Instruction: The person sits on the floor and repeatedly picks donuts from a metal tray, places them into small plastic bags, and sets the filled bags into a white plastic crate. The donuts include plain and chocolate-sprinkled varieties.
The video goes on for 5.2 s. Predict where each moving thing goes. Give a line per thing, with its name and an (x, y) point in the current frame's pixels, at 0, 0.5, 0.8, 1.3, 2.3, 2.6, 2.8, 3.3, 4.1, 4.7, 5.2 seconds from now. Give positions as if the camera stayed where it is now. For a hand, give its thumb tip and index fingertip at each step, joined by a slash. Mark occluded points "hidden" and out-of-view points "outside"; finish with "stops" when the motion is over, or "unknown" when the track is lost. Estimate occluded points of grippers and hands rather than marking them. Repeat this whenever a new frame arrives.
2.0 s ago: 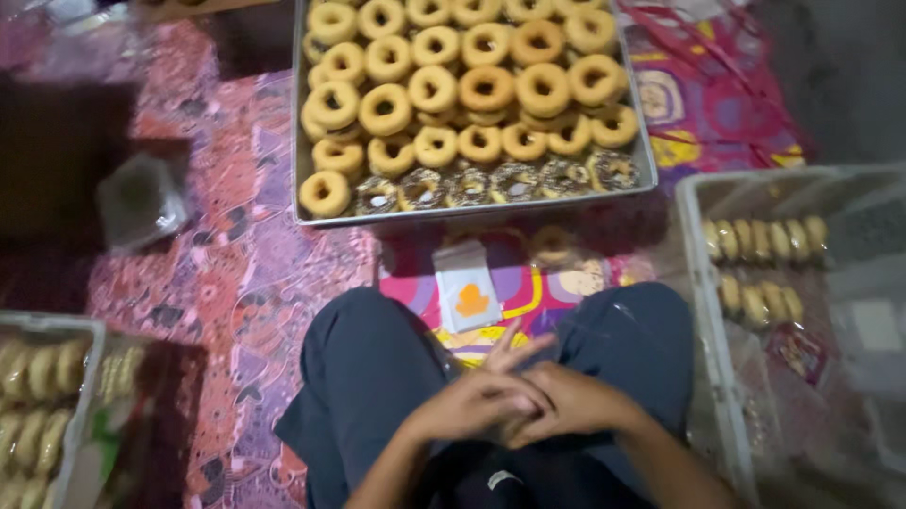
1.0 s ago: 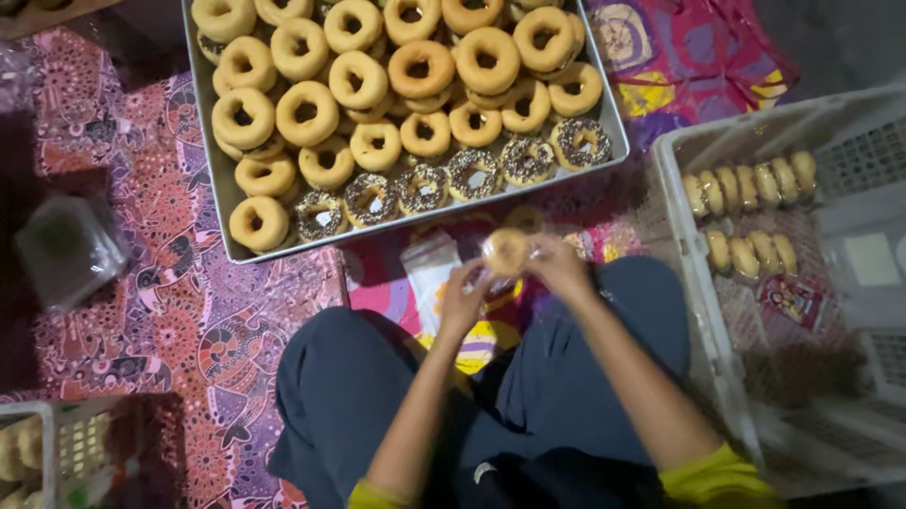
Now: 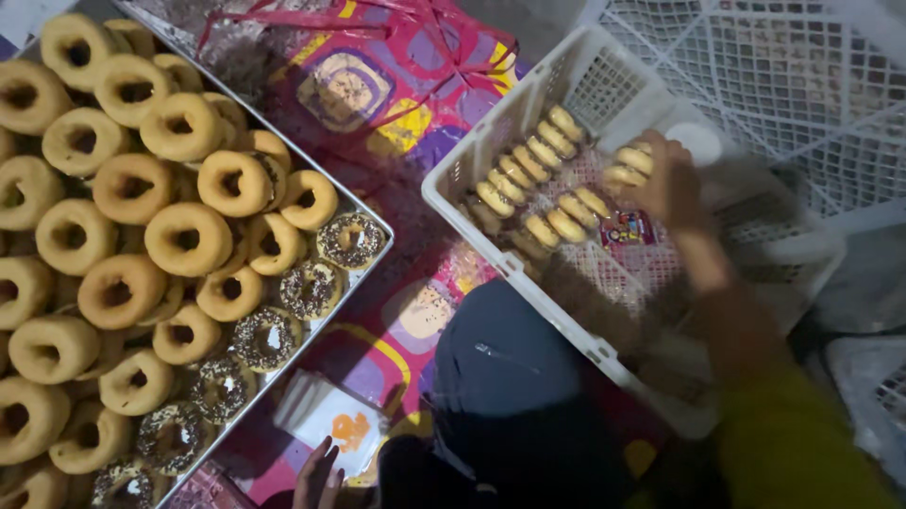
bagged donut: (633, 160) (599, 157) stops
pair of bagged donuts: (623, 178) (578, 169) stops
golden donut with sprinkled side: (234, 184) (234, 184) (234, 184) (234, 184) (234, 184) (234, 184) (227, 177) (377, 427) (353, 430) outside outside
small clear plastic bag: hidden hidden hidden hidden (294, 460) (277, 496) (282, 474) (278, 432) (329, 449) outside outside
left hand: (334, 455)/(325, 426) (346, 441)/(331, 407) (324, 456)/(311, 422) (344, 437)/(302, 421) (246, 498)/(261, 470) (249, 499)/(271, 463) (249, 486)/(265, 455) (228, 446)/(251, 407) (331, 454)/(327, 422) outside outside
right hand: (611, 195)/(641, 137) (634, 198)/(611, 198) (637, 187)/(615, 193) (413, 350)/(399, 344) (291, 482)/(280, 469) (301, 401)/(277, 386) (242, 221)/(188, 133) (372, 412)/(340, 415) (371, 487)/(352, 433) (392, 508)/(383, 496) outside

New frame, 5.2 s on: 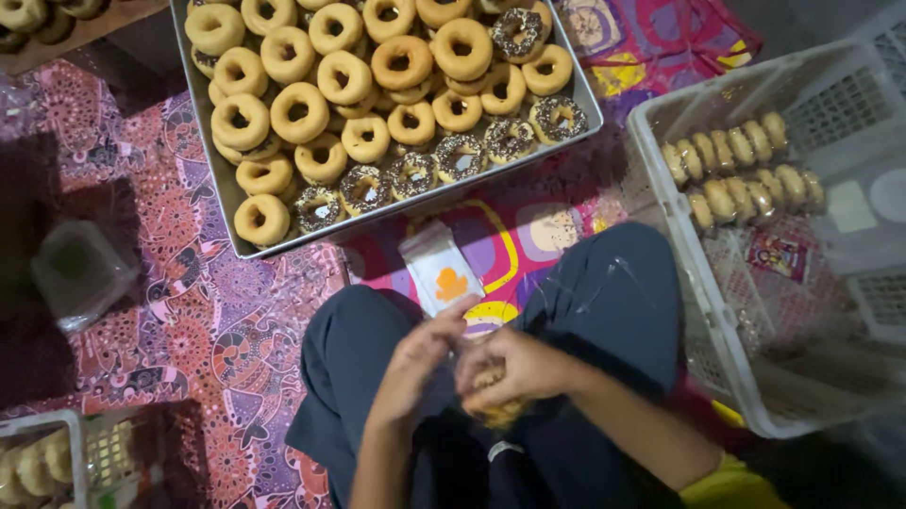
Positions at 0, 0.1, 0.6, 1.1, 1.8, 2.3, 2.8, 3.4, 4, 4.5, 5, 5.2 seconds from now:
golden donut with sprinkled side: (494, 396) (471, 389) (411, 407) (388, 363) (507, 215) stops
golden donut with sprinkled side: (462, 48) (462, 48) (462, 48) (462, 48) (462, 48) (462, 48) (505, 102) (484, 265) (517, 341) (482, 422) (448, 378) (373, 372)
small clear plastic bag: (488, 387) (469, 379) (405, 399) (386, 368) hidden hidden hidden hidden hidden hidden hidden hidden
small clear plastic bag: hidden hidden hidden hidden (429, 251) (420, 278) (411, 240) (464, 252) (511, 327) (479, 410) (446, 368) (375, 375)
left hand: (445, 355)/(471, 344) (408, 347)/(441, 329) (349, 392)/(359, 382) (387, 398)/(384, 386) (443, 296)/(413, 262) (382, 271)/(404, 265) (383, 220)/(408, 210) (479, 240)/(482, 221) (488, 304)/(499, 293) (478, 380)/(496, 379) (405, 359)/(420, 349) (356, 402)/(357, 397)
right hand: (479, 410)/(471, 394) (455, 379)/(450, 368) (386, 357)/(373, 366) (413, 356)/(416, 344) (415, 273)/(414, 260) (449, 304)/(430, 287) (513, 119)/(506, 112) (534, 271)/(517, 249) (523, 291)/(512, 278) (576, 318)/(557, 262) (447, 344)/(439, 339) (409, 361)/(406, 353)

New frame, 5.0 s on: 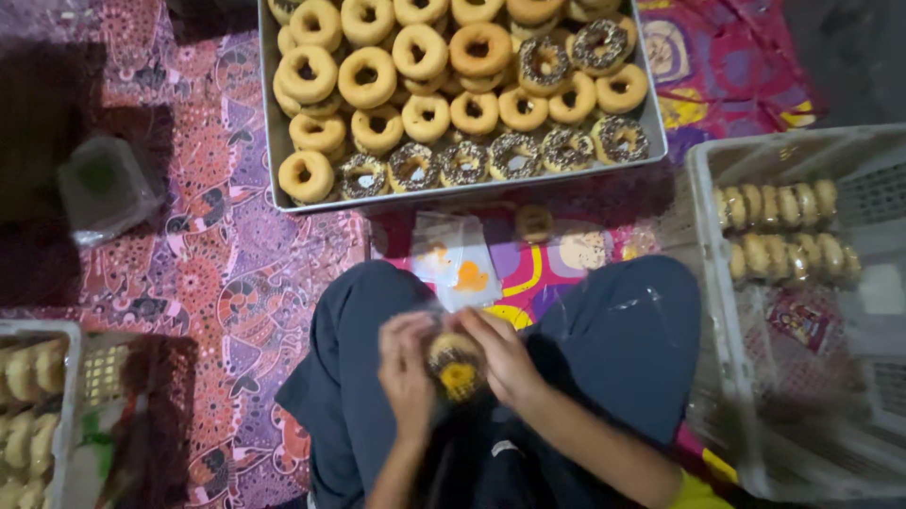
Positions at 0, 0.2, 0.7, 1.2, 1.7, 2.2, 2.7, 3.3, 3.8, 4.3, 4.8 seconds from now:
golden donut with sprinkled side: (456, 365) (381, 343) (520, 231) (548, 220) stops
chocolate-sprinkled donut: (600, 45) (600, 45) (600, 45) (600, 45) (600, 45) (600, 45) (600, 45) (630, 41) (548, 254) (515, 282) (557, 379)
small clear plastic bag: (452, 356) (379, 347) (518, 233) hidden hidden hidden hidden hidden hidden hidden hidden
small clear plastic bag: (460, 264) (460, 264) (460, 264) (464, 254) (466, 243) (465, 231) (488, 259) (478, 168) (547, 221) (522, 284) (569, 389)
left hand: (415, 337)/(431, 331) (355, 368)/(357, 364) (439, 301)/(421, 274) (459, 273)/(424, 246) (468, 283)/(441, 245) (455, 285)/(435, 246) (459, 282)/(414, 254) (447, 181)/(468, 177) (510, 226)/(513, 208) (516, 262)/(522, 259) (537, 330)/(547, 330)
right hand: (458, 334)/(450, 327) (413, 342)/(412, 334) (524, 245)/(538, 231) (484, 314)/(485, 254) (469, 260)/(467, 235) (443, 245)/(445, 233) (498, 286)/(482, 271) (598, 79)/outside (542, 287)/(609, 204) (573, 304)/(614, 255) (573, 347)/(567, 325)

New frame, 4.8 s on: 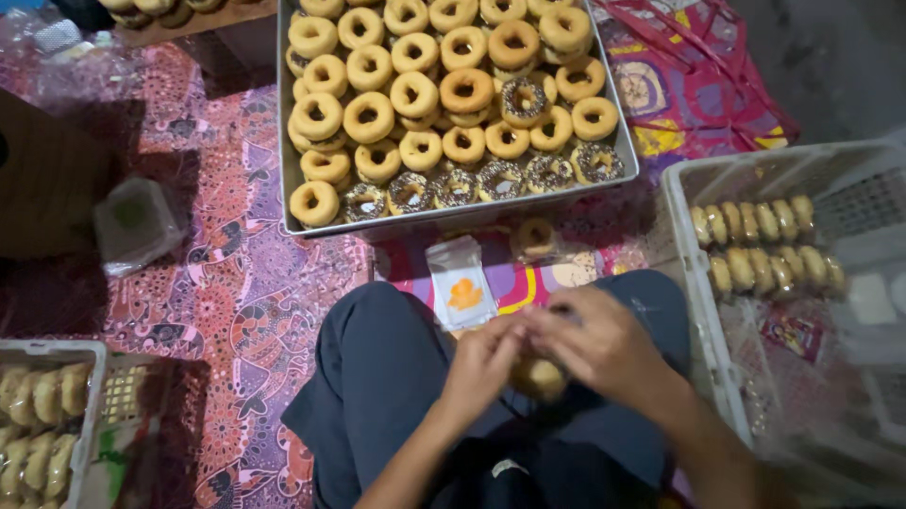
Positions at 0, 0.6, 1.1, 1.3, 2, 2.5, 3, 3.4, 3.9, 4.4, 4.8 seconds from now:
golden donut with sprinkled side: hidden hidden hidden hidden hidden (750, 346) (716, 337) hidden hidden hidden hidden
golden donut with sprinkled side: (534, 236) (534, 236) (534, 236) (534, 236) (646, 288) (765, 343) (723, 335) hidden hidden hidden hidden
chocolate-sprinkled donut: (539, 373) (519, 395) (368, 352) (382, 366) (494, 255) (781, 338) (729, 334) (740, 319) stops
chocolate-sprinkled donut: (524, 100) (524, 100) (524, 100) (524, 100) (524, 100) (524, 100) (524, 100) (524, 100) (524, 100) (524, 100) (535, 168)
small clear plastic bag: (535, 363) (515, 390) (367, 358) (379, 367) (493, 255) hidden hidden hidden hidden hidden hidden
small clear plastic bag: (460, 284) (460, 284) (460, 284) (460, 284) (460, 284) (460, 284) (460, 284) (456, 265) (459, 284) (400, 253) (426, 234)
left hand: (519, 329)/(529, 329) (483, 375)/(508, 374) (352, 387)/(350, 382) (375, 391)/(370, 381) (478, 269)/(477, 247) (395, 322)/(404, 293) (399, 333)/(404, 310) (450, 307)/(428, 268) (446, 284)/(419, 254) (385, 236)/(408, 232) (397, 218)/(423, 206)
right hand: (550, 339)/(542, 317) (514, 429)/(509, 410) (402, 355)/(404, 346) (416, 350)/(413, 345) (498, 257)/(512, 251) (726, 349)/(807, 318) (700, 322)/(740, 302) (457, 270)/(448, 256) (440, 274)/(442, 275) (511, 128)/(550, 83) (516, 195)/(586, 106)

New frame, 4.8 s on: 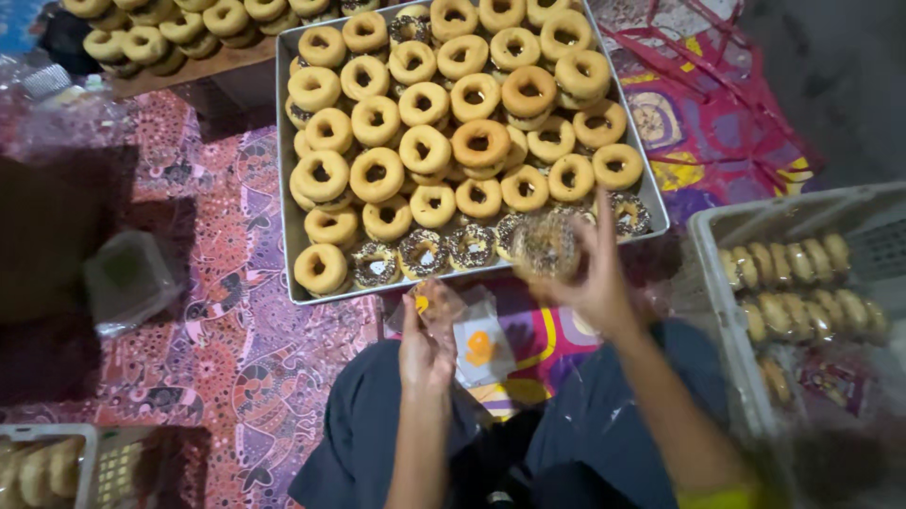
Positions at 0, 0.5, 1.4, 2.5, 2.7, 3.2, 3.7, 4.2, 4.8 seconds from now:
chocolate-sprinkled donut: (549, 247) (521, 367) (563, 481) (520, 484) (453, 429) (450, 396) (543, 300) stops
darker brown donut: (480, 144) (480, 144) (480, 144) (480, 144) (480, 144) (480, 144) (480, 144) (480, 144) (524, 237)
small clear plastic bag: (435, 311) (501, 354) (559, 479) (515, 485) (450, 436) (446, 402) hidden hidden hidden
small clear plastic bag: (477, 339) (477, 339) (477, 339) (477, 339) (477, 339) (477, 339) (467, 322) (455, 357) (426, 335)
left hand: (404, 295)/(431, 279) (494, 338)/(498, 314) (549, 441)/(555, 427) (478, 441)/(503, 416) (411, 432)/(420, 425) (424, 440)/(418, 416) (467, 356)/(446, 318) (420, 345)/(430, 335) (401, 323)/(427, 309)
right hand: (530, 281)/(603, 188) (531, 410)/(586, 308) (570, 448)/(565, 430) (510, 469)/(503, 448) (473, 400)/(460, 396) (467, 388)/(464, 369) (463, 332)/(458, 316) (470, 406)/(452, 378) (528, 247)/(518, 240)

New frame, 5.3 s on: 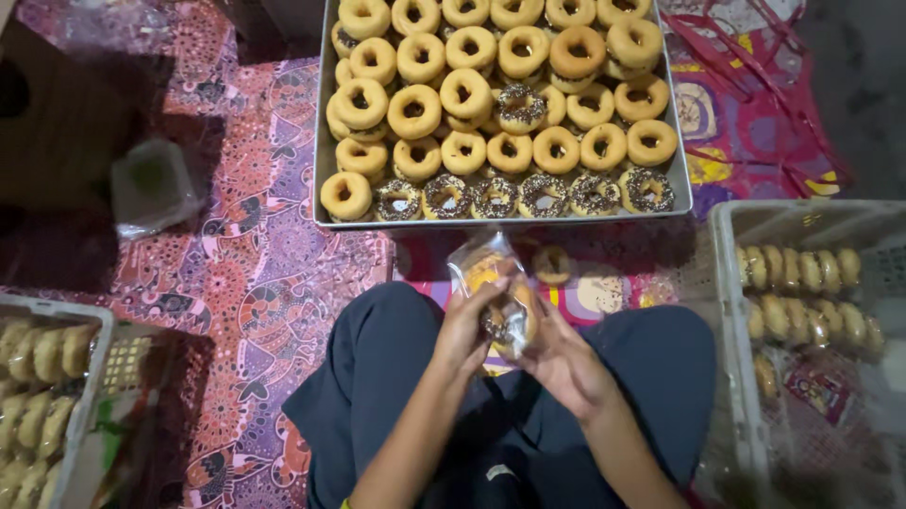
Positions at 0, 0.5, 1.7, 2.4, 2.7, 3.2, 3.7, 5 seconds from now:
darker brown donut: (510, 314) (553, 375) (415, 356) (548, 271) (556, 262) stops
small clear plastic bag: (495, 287) (545, 372) (413, 358) (545, 274) (558, 265) stops
left hand: (506, 285)/(515, 266) (521, 348)/(523, 332) (384, 374)/(388, 367) (471, 315)/(450, 274) (462, 317)/(445, 278) (467, 312)/(448, 271) (462, 309)/(458, 277) (498, 278)/(475, 250)
right hand: (542, 327)/(534, 291) (577, 351)/(569, 336) (439, 357)/(434, 351) (526, 273)/(538, 267) (453, 284)/(450, 271) (462, 275)/(456, 256) (467, 296)/(467, 278) (500, 325)/(503, 320)

